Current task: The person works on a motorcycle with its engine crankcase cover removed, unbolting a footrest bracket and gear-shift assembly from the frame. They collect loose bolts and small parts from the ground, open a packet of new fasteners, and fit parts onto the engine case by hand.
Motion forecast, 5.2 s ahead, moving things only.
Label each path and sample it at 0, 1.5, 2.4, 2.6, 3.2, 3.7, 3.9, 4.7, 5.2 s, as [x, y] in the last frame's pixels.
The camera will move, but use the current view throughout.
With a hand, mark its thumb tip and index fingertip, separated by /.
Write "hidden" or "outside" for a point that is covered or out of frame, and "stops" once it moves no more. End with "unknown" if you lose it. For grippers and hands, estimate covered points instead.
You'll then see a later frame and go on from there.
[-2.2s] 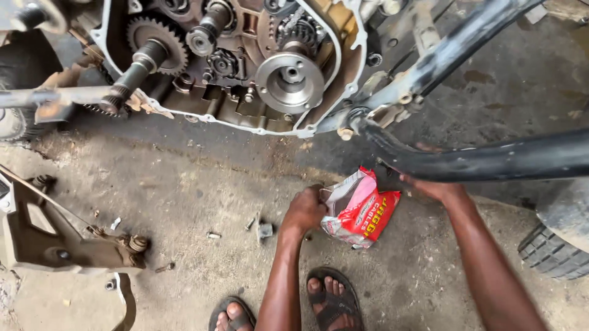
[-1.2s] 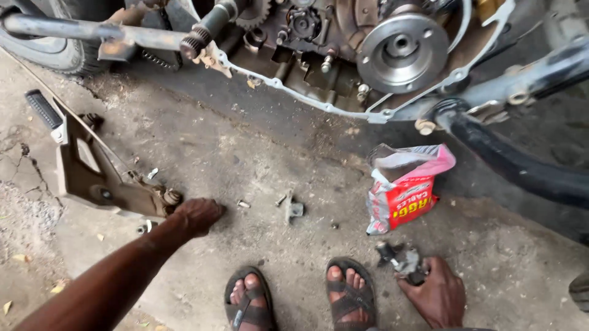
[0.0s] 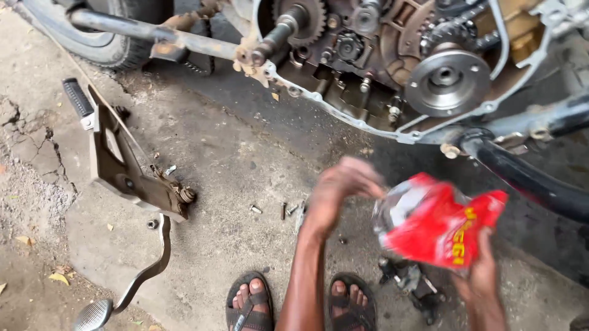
red plastic packet: [440, 223] [430, 227] [409, 232] stops
grey mounting plate with round bushing: hidden [396, 212] hidden hidden [405, 232] stops
bunch of long steel bolts: hidden [423, 216] [409, 239] [416, 249] [416, 249] [416, 249] [416, 249] [438, 253] [443, 254]
left hand: [382, 191]/[394, 188] [376, 177]/[403, 179] [378, 215]/[391, 198] [381, 221]/[391, 200] [355, 238]/[357, 225] [383, 239]/[390, 226] [378, 245]/[385, 235] [381, 240]/[390, 234] [416, 230]/[418, 238]
right hand: [481, 231]/[458, 215] [468, 228]/[460, 227] [374, 305]/[376, 290] [362, 304]/[363, 286] [412, 244]/[415, 235] [424, 244]/[422, 234] [424, 239]/[423, 231] [445, 237]/[451, 226] [449, 235]/[449, 225]

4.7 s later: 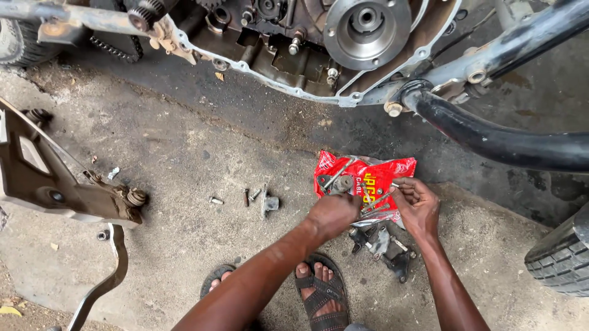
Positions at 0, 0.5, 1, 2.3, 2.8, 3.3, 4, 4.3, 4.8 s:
grey mounting plate with round bushing: [336, 183] [336, 183] [336, 183] [336, 183] [331, 214] [288, 213] [276, 208] [252, 213] hidden
bunch of long steel bolts: [375, 201] [379, 201] [378, 202] [334, 202] stops
left hand: [337, 205]/[345, 198] [365, 188]/[368, 195] [372, 182]/[368, 184] [212, 204]/[219, 201] [320, 198]/[320, 186] [303, 212]/[314, 220] [228, 220]/[222, 196] [254, 211]/[245, 211] [259, 193]/[255, 195]
right hand: [393, 189]/[396, 178] [396, 187]/[394, 178] [386, 192]/[386, 183] [359, 193]/[364, 191] [352, 206]/[354, 211] [347, 203]/[337, 206] [331, 200]/[308, 205] [313, 222]/[303, 202] [321, 222]/[307, 195]

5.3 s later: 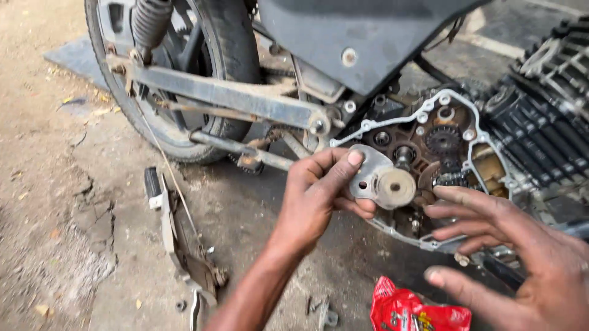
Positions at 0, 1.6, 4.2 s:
grey mounting plate with round bushing: [381, 180] [372, 101] [371, 102]
left hand: [360, 160]/[373, 169] [328, 101]/[362, 31] [318, 104]/[318, 114]
right hand: [437, 277]/[448, 191] [377, 115]/[392, 81] [386, 100]/[387, 98]

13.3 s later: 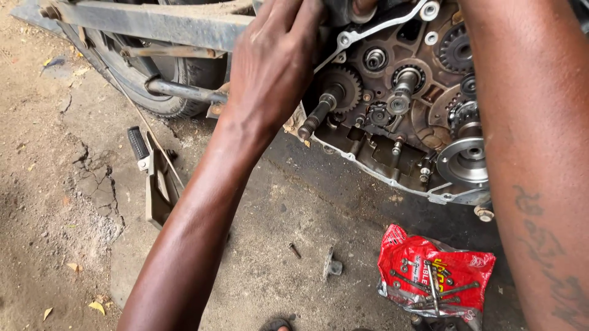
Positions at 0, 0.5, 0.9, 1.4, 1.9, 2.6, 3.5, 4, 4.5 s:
small grey bolt: hidden [327, 13] outside outside [308, 2] [311, 4] hidden hidden hidden
left hand: [315, 22]/outside [326, 26]/outside [321, 15]/outside [311, 20]/outside [309, 16]/[292, 7] [304, 21]/[293, 15] [294, 10]/[290, 0] [283, 11]/[278, 1] [304, 12]/[299, 6]

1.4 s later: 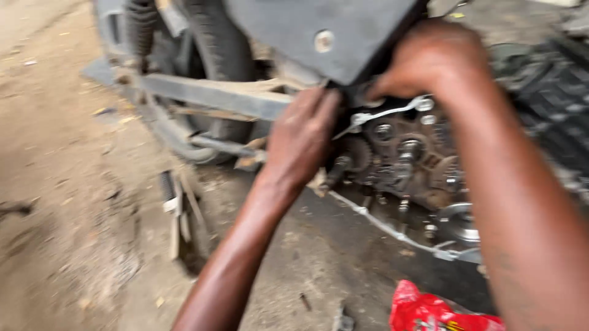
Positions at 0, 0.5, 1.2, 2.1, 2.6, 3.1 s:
grey mounting plate with round bushing: [361, 92] [353, 94] [355, 93] hidden hidden [399, 81]
left hand: [331, 114]/[332, 98] [330, 111]/[316, 104] [325, 112]/[316, 107] [318, 107]/[315, 101] [309, 106]/[305, 100] [325, 107]/[321, 102]
right hand: [377, 102]/[416, 81] [366, 101]/[402, 64] [362, 102]/[395, 63] unknown

